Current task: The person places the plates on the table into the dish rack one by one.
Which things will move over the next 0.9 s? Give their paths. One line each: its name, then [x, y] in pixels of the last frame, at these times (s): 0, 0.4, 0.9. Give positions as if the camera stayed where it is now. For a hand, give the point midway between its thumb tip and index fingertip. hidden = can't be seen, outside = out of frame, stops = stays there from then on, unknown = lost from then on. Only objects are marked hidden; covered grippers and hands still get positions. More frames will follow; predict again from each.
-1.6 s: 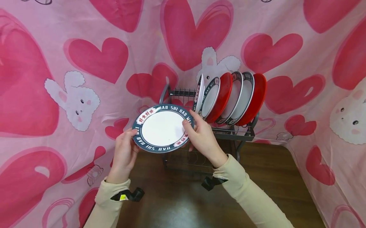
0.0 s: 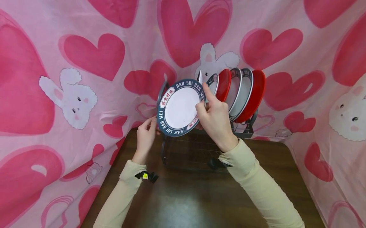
white plate with dark lettered rim: [181, 108] [186, 95] [187, 85]
right hand: [201, 90] [202, 80] [198, 65]

